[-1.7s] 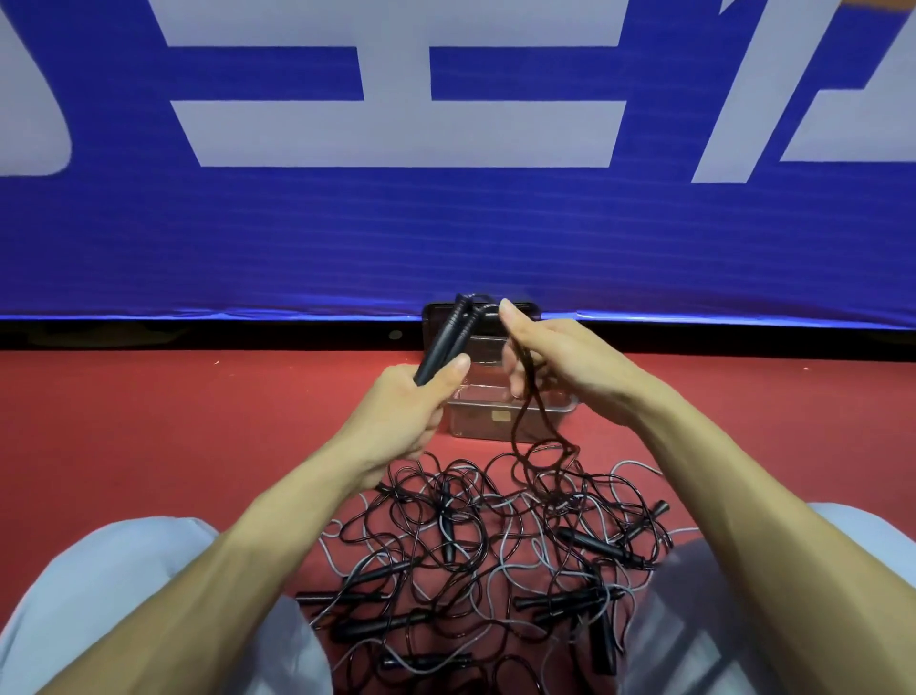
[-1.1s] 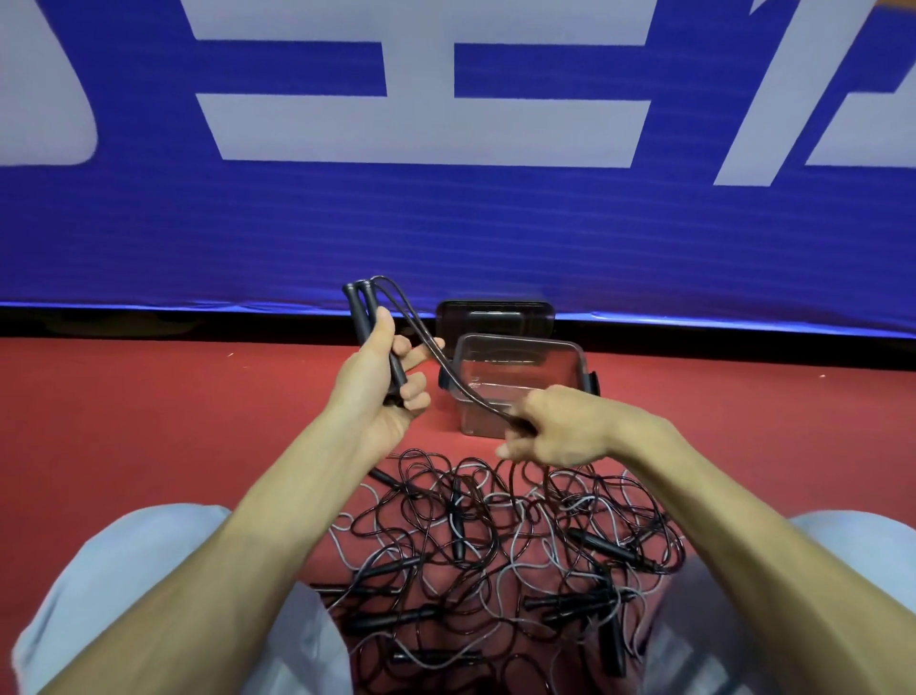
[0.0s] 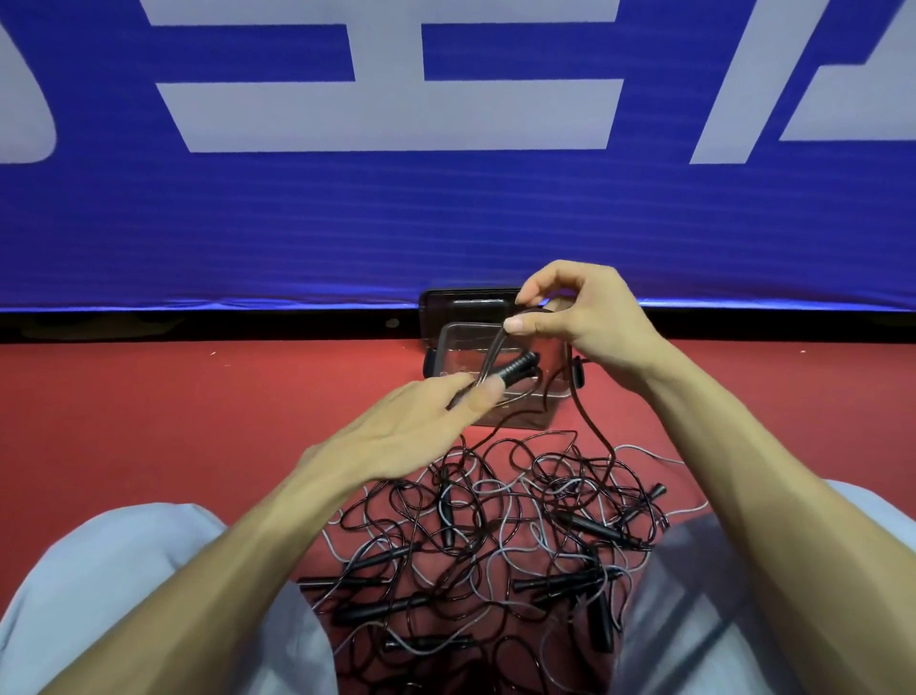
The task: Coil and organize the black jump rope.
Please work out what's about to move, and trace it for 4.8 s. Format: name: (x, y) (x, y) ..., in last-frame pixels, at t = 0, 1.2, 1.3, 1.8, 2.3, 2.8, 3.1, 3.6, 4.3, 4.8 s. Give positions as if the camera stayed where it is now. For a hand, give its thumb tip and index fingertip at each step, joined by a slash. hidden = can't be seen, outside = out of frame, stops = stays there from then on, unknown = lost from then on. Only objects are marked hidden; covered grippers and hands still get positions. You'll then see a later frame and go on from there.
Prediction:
black jump rope: (495, 377) (429, 365) (455, 393) (480, 388) (424, 313) (428, 368) (448, 378) (491, 420) (466, 355) (433, 341)
left hand: (503, 375)/(478, 423) (436, 408)/(405, 384) (467, 433)/(420, 403) (480, 417)/(474, 369) (419, 326)/(431, 282) (410, 398)/(419, 366) (447, 413)/(448, 382) (498, 451)/(456, 444) (468, 374)/(461, 340) (434, 368)/(428, 332)
right hand: (501, 326)/(520, 304) (452, 367)/(449, 359) (461, 364)/(472, 345) (481, 332)/(479, 339) (470, 357)/(455, 353) (454, 400)/(470, 408) (473, 332)/(470, 343) (459, 372)/(468, 357) (486, 343)/(483, 376) (483, 407)/(492, 418)

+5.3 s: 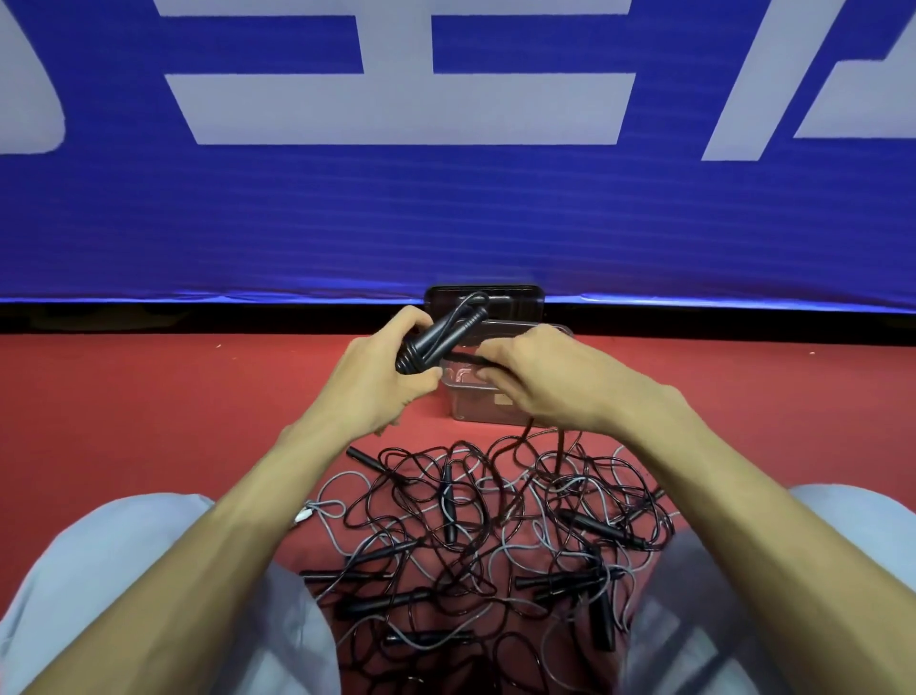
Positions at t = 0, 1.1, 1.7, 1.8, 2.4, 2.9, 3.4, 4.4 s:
black jump rope: (438, 340) (475, 349) (393, 313) (411, 318) (466, 376) (506, 408) (424, 313) (494, 405)
left hand: (436, 369)/(438, 333) (458, 354)/(482, 320) (399, 319)/(400, 336) (419, 334)/(416, 341) (463, 402)/(457, 393) (532, 436)/(494, 421) (431, 317)/(432, 310) (515, 459)/(477, 416)
right hand: (474, 368)/(481, 376) (502, 299)/(511, 357) (479, 385)/(488, 402) (487, 363)/(493, 384) (503, 326)/(493, 325) (507, 349)/(514, 352) (528, 385)/(511, 377) (506, 318)/(503, 334)

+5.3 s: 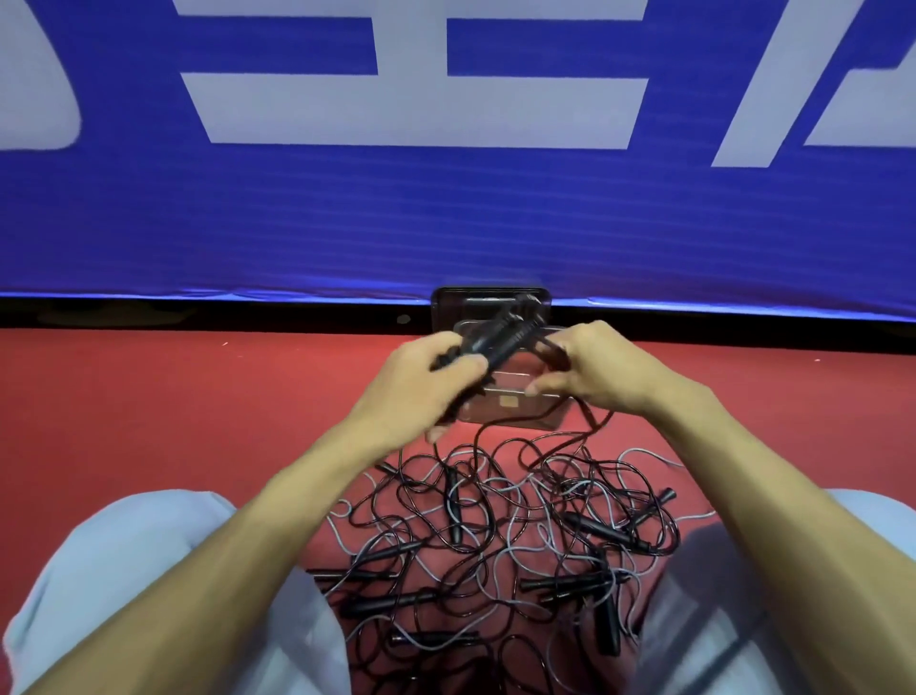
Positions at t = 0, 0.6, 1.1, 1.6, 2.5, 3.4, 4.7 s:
black jump rope: (490, 348) (400, 316) (471, 385) (494, 422) (392, 335) (368, 313) (510, 414)
left hand: (484, 357)/(482, 365) (405, 319)/(384, 325) (474, 412)/(469, 390) (512, 437)/(474, 420) (401, 316)/(398, 331) (382, 318)/(355, 313) (522, 432)/(509, 411)
right hand: (522, 387)/(545, 386) (520, 414)/(501, 399) (508, 370)/(507, 367) (513, 374)/(516, 346) (473, 406)/(494, 371) (509, 343)/(505, 360) (559, 283)/(555, 313)

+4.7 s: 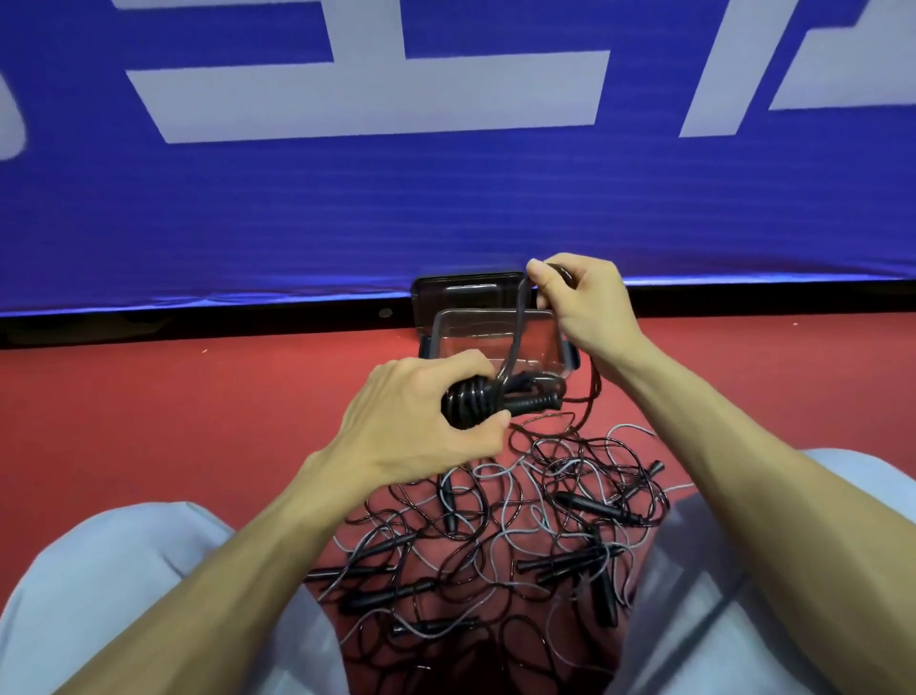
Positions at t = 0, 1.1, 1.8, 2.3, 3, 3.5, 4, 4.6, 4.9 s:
black jump rope: (487, 398) (436, 360) (462, 372) (386, 340) (420, 371) (468, 409) (401, 368) (385, 334) (392, 339)
left hand: (497, 415)/(484, 396) (449, 379)/(440, 355) (487, 383)/(469, 393) (399, 295)/(412, 314) (436, 383)/(433, 348) (508, 428)/(491, 403) (418, 313)/(425, 348) (401, 303)/(402, 304) (416, 345)/(403, 323)
right hand: (529, 263)/(527, 294) (475, 349)/(478, 344) (483, 330)/(489, 342) (453, 371)/(453, 359) (468, 348)/(441, 345) (487, 331)/(470, 333) (449, 377)/(459, 388) (458, 372)/(470, 373) (450, 369)/(468, 375)

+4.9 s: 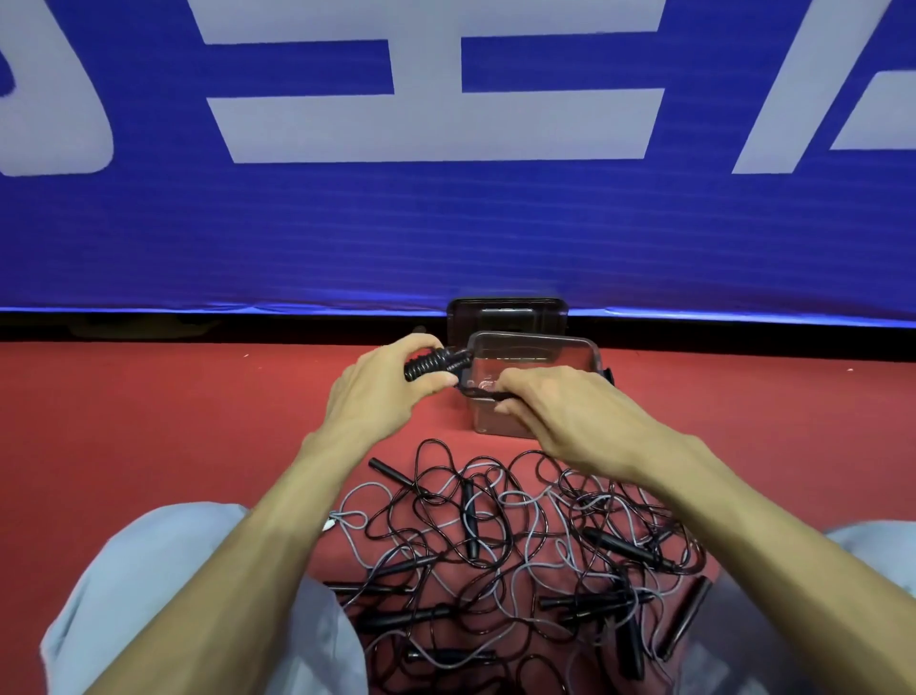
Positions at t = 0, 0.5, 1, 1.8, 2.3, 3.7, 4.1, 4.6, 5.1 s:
black jump rope: (435, 364) (534, 437) (476, 394) (446, 390) (457, 407) (452, 401) (474, 392) (500, 369) (507, 376)
left hand: (458, 370)/(445, 347) (552, 462)/(528, 419) (496, 352)/(500, 352) (465, 336)/(472, 336) (493, 353)/(499, 345) (492, 344)/(483, 317) (499, 349)/(500, 332) (506, 366)/(498, 333) (515, 382)/(496, 326)
right hand: (492, 399)/(510, 406) (517, 362)/(508, 366) (512, 371)/(531, 410) (508, 360)/(492, 372) (501, 363)/(484, 357) (517, 322)/(514, 323) (515, 331)/(521, 360) (514, 339)/(521, 362) (513, 345)/(514, 350)

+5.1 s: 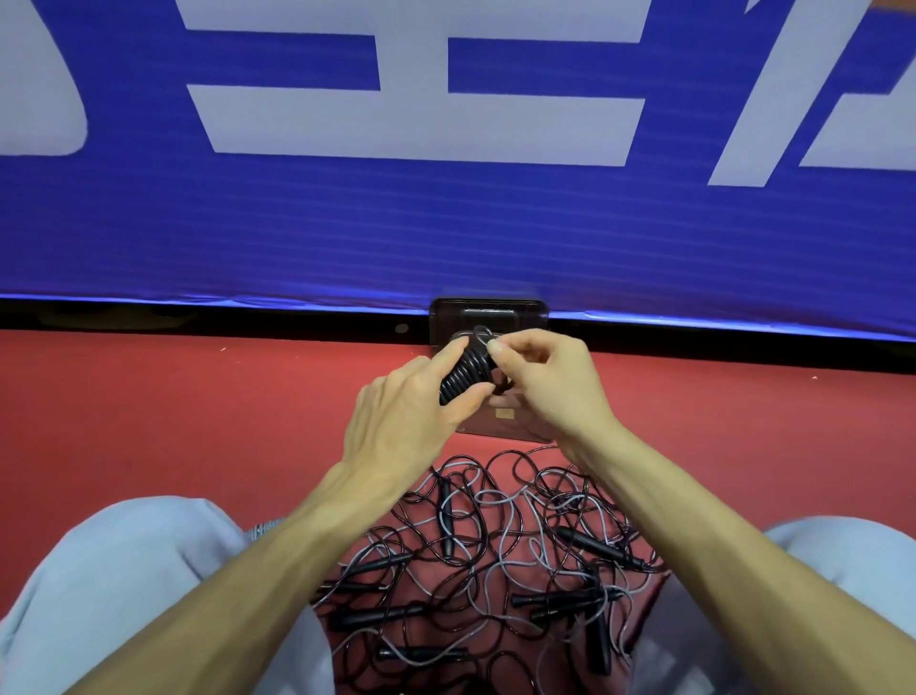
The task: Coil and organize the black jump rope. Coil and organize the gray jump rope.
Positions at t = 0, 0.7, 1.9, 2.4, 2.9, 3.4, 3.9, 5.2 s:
black jump rope: (467, 370) (454, 427) (277, 511) (246, 506) (257, 515) (257, 515) (257, 515) hidden
gray jump rope with black handles: hidden hidden (348, 465) (354, 477) (376, 456) (361, 457) (362, 462) (450, 342)
left hand: (489, 380)/(472, 324) (479, 427)/(466, 409) (284, 529)/(282, 519) (318, 492)/(326, 484) (330, 504)/(341, 496) (337, 477)/(350, 438) (347, 460)/(341, 462) (455, 367)/(470, 385)
right hand: (488, 344)/(489, 349) (498, 336)/(498, 352) (375, 482)/(371, 478) (377, 498)/(375, 504) (393, 490)/(393, 502) (394, 486)/(377, 484) (416, 468)/(383, 476) (528, 316)/(519, 337)

